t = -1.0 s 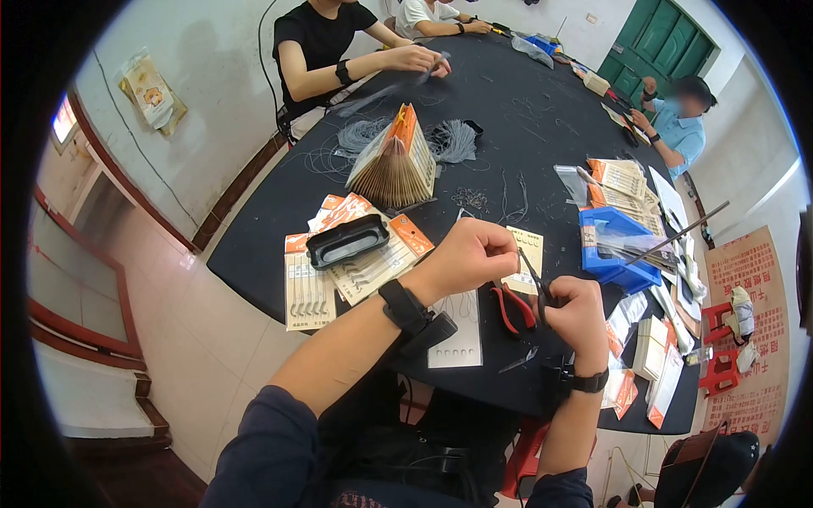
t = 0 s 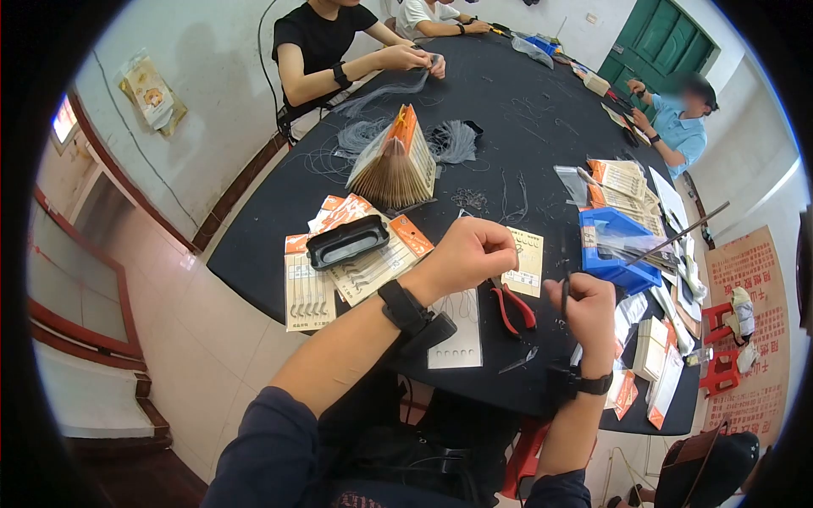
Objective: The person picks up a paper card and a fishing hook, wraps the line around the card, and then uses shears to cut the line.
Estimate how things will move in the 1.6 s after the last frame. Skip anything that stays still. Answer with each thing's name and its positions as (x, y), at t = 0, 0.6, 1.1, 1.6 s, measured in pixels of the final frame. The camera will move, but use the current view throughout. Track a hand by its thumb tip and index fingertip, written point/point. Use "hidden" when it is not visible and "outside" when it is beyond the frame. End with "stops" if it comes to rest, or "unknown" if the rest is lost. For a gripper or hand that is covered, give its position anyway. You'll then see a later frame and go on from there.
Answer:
small black shears: (564, 291) (564, 264) (574, 292) (574, 292)
fishing hook with thin line: (517, 255) (523, 264) (534, 278) (521, 261)
left hand: (506, 258)/(504, 268) (514, 257)/(517, 266) (525, 269)/(524, 281) (513, 247)/(515, 263)
right hand: (547, 286)/(569, 303) (550, 277)/(562, 291) (549, 293)/(557, 296) (572, 307)/(578, 310)

